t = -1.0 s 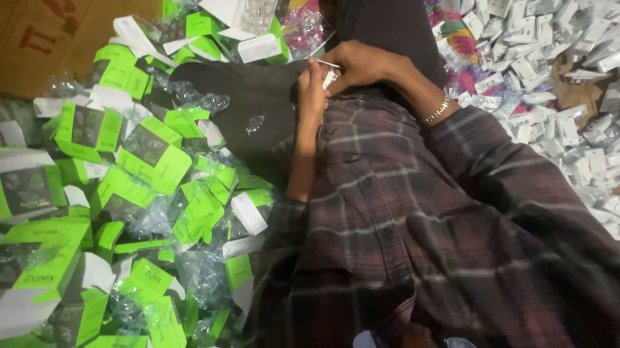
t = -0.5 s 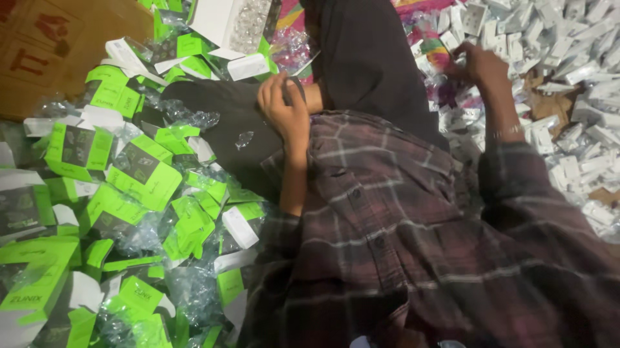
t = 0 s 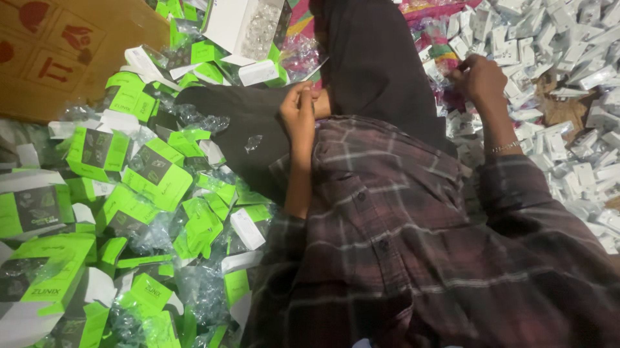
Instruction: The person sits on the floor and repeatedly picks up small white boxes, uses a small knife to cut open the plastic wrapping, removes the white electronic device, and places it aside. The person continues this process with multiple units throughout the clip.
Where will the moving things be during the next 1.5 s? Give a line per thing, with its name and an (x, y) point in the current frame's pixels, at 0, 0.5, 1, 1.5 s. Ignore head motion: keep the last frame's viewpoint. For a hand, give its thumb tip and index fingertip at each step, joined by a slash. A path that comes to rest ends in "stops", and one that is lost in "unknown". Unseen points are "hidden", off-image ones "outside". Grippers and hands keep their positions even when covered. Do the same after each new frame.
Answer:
right hand: (444, 68)/(457, 60) (451, 129)/(443, 113) (440, 122)/(437, 112) (517, 53)/(506, 75)

